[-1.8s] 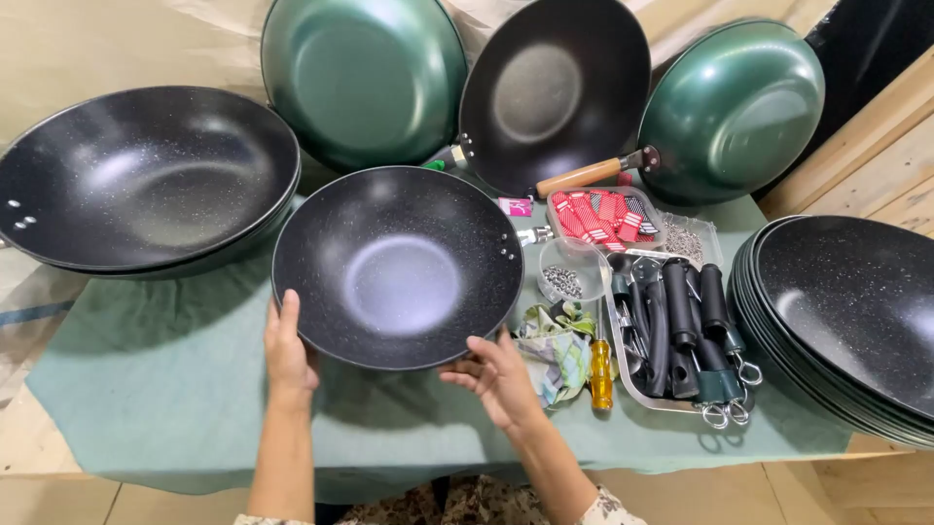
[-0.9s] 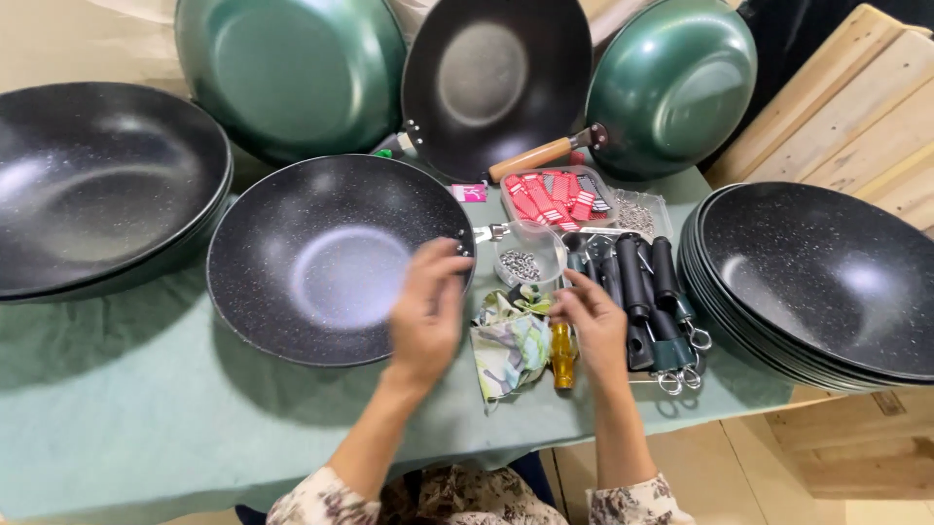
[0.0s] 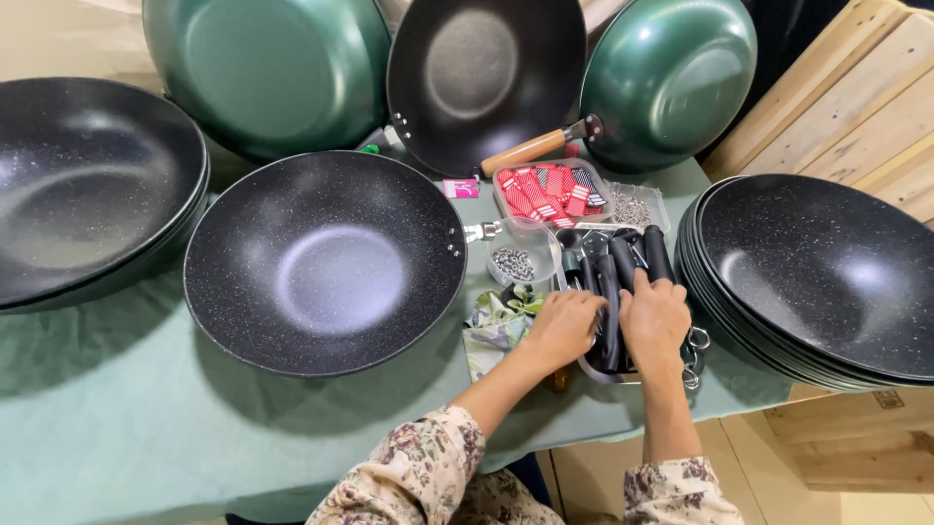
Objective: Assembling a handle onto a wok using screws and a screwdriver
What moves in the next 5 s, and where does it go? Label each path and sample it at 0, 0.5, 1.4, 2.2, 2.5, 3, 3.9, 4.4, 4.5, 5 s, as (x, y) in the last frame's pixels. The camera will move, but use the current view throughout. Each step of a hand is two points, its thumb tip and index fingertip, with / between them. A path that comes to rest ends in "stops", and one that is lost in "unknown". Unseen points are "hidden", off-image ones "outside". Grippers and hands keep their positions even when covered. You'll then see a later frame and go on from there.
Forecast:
black handle grip: (626, 271) (632, 282) (574, 215) (541, 214) stops
left hand: (596, 319)/(604, 304) (494, 231)/(496, 223) (497, 233)/(490, 222) (497, 230)/(495, 218) (496, 231)/(495, 220) (497, 232)/(495, 217) (500, 233)/(496, 216) (511, 233)/(511, 209) stops
right hand: (623, 297)/(639, 275) (628, 303)/(653, 305) (599, 224)/(577, 215) (541, 210)/(547, 210) (532, 195)/(567, 196) (519, 195)/(569, 192) (562, 193)/(561, 204) (548, 200)/(555, 207) (553, 212)/(561, 211) (640, 301)/(640, 290)

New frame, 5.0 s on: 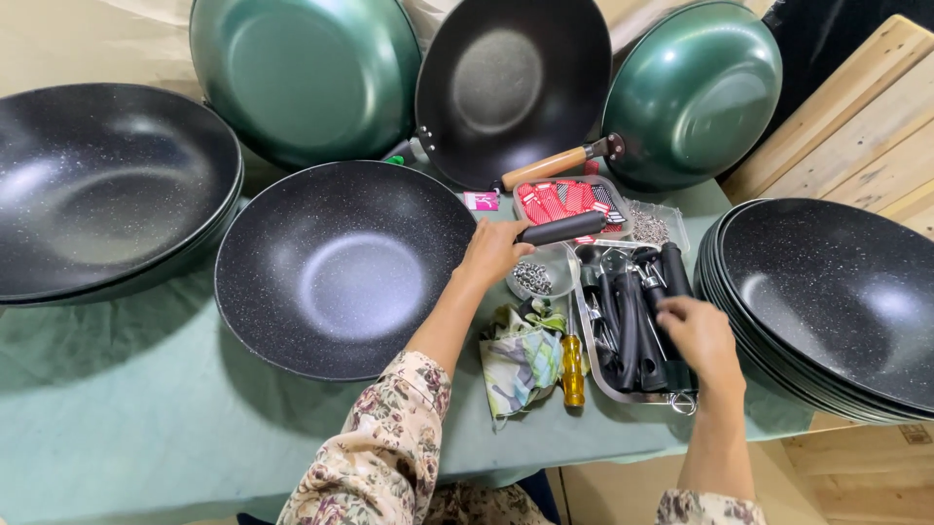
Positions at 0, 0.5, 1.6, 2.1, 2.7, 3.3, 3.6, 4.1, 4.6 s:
green end cap with long screw and hanging ring: (677, 375) (677, 374) (670, 359) (693, 316) (661, 255) (703, 227) (719, 223) (692, 220) (624, 212)
right hand: (660, 317)/(659, 306) (672, 362)/(667, 354) (669, 365)/(675, 324) (636, 318)/(626, 289) (669, 268)/(636, 245) (726, 211)/(719, 219) (746, 207)/(735, 217) (714, 205)/(706, 213) (638, 193)/(630, 202)

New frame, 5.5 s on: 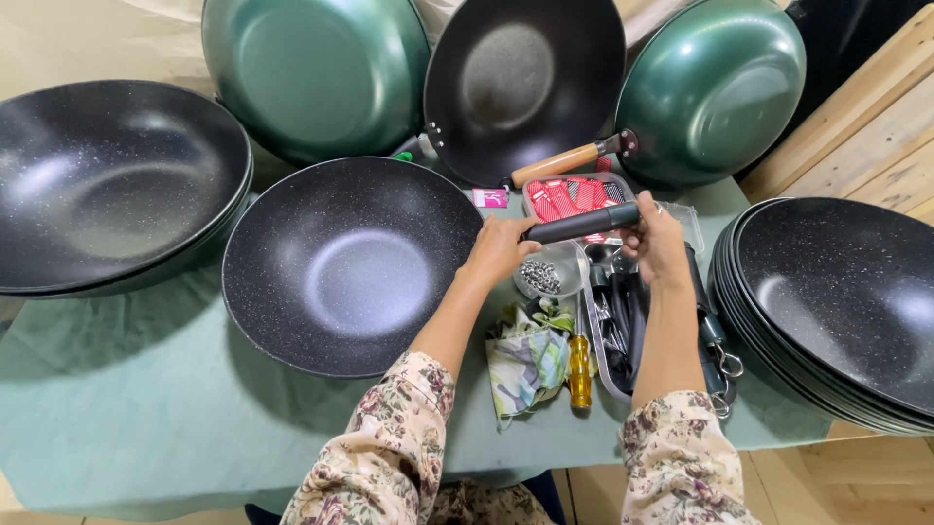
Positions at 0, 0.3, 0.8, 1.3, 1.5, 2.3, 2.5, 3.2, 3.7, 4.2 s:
left hand: (540, 246)/(537, 222) (541, 246)/(539, 221) (574, 248)/(573, 212) (617, 236)/(613, 207) (620, 237)/(616, 208) (618, 238)/(615, 210) (620, 239)/(616, 210) (617, 243)/(614, 212) stops
right hand: (645, 190)/(633, 205) (629, 205)/(629, 222) (627, 197)/(620, 226) (629, 201)/(624, 231) (673, 204)/(657, 197) (648, 212)/(646, 204) (648, 208)/(649, 205) (659, 216)/(647, 203) (651, 210)/(635, 213) (662, 217)/(641, 215)

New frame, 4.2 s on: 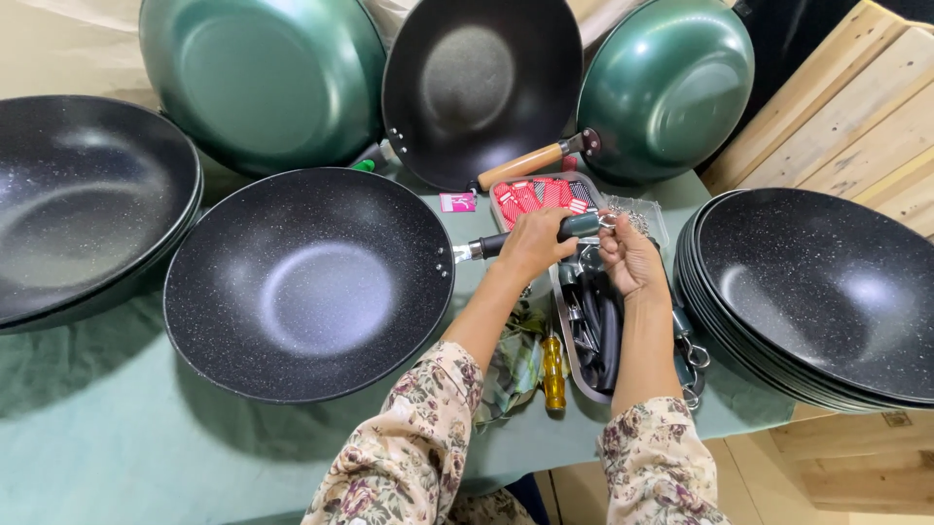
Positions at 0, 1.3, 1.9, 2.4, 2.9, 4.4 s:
right hand: (621, 212)/(602, 211) (629, 200)/(613, 198) (623, 216)/(603, 209) (623, 215)/(603, 206) (623, 214)/(606, 206) (605, 203)/(599, 226)

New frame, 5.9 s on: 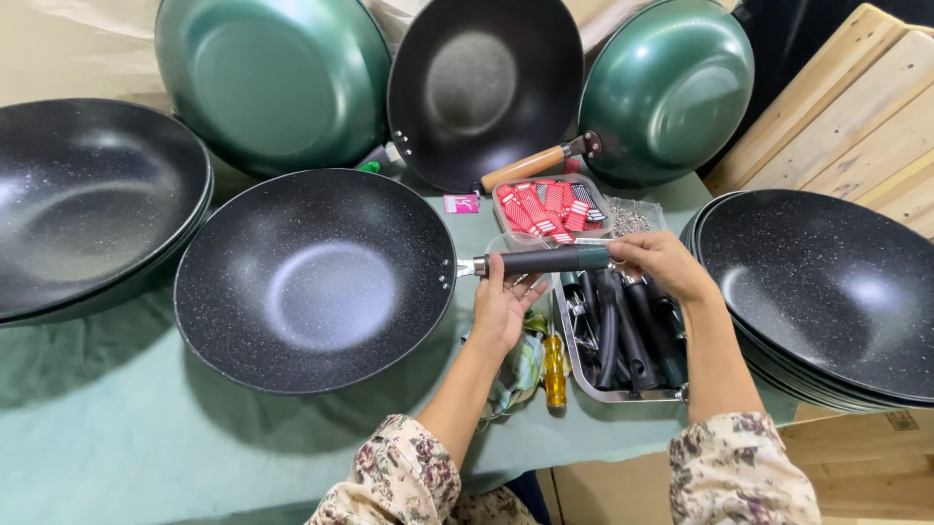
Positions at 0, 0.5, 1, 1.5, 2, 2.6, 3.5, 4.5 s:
left hand: (493, 253)/(512, 260) (565, 248)/(569, 256) (564, 244)/(566, 251) stops
right hand: (614, 248)/(607, 255) (604, 244)/(602, 240) (618, 247)/(610, 248) (610, 257)/(607, 237) (608, 228)/(610, 234) (615, 234)/(617, 255) (614, 237)/(611, 248) (608, 236)/(613, 255)

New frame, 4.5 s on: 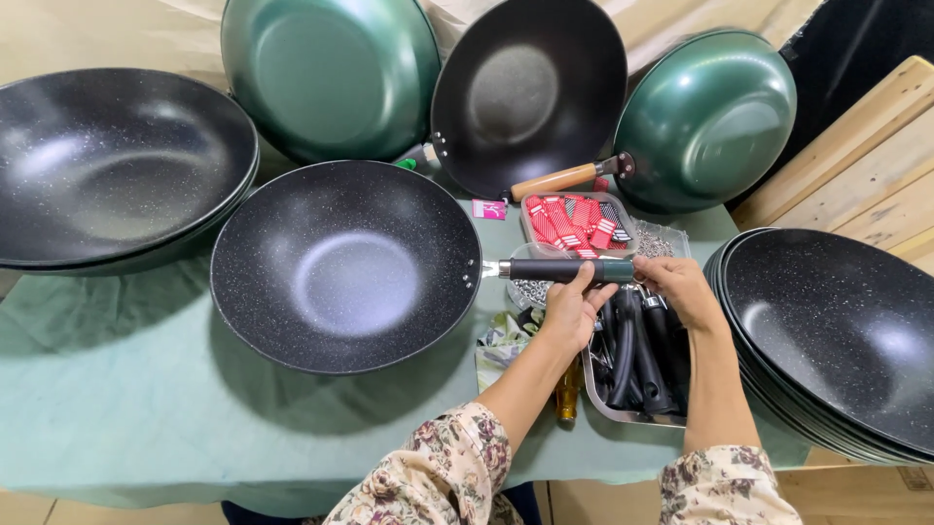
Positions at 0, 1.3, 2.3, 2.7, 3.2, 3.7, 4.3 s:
left hand: (590, 258)/(586, 262) (589, 258)/(585, 263) (588, 257)/(586, 263) (588, 258)/(585, 264) (586, 257)/(583, 263) (587, 252)/(585, 259) (597, 241)/(608, 232)
right hand: (633, 258)/(636, 278) (636, 261)/(632, 272) (638, 269)/(631, 260) (638, 262)/(634, 281) (627, 245)/(635, 277) (635, 249)/(639, 276) (631, 235)/(637, 241)

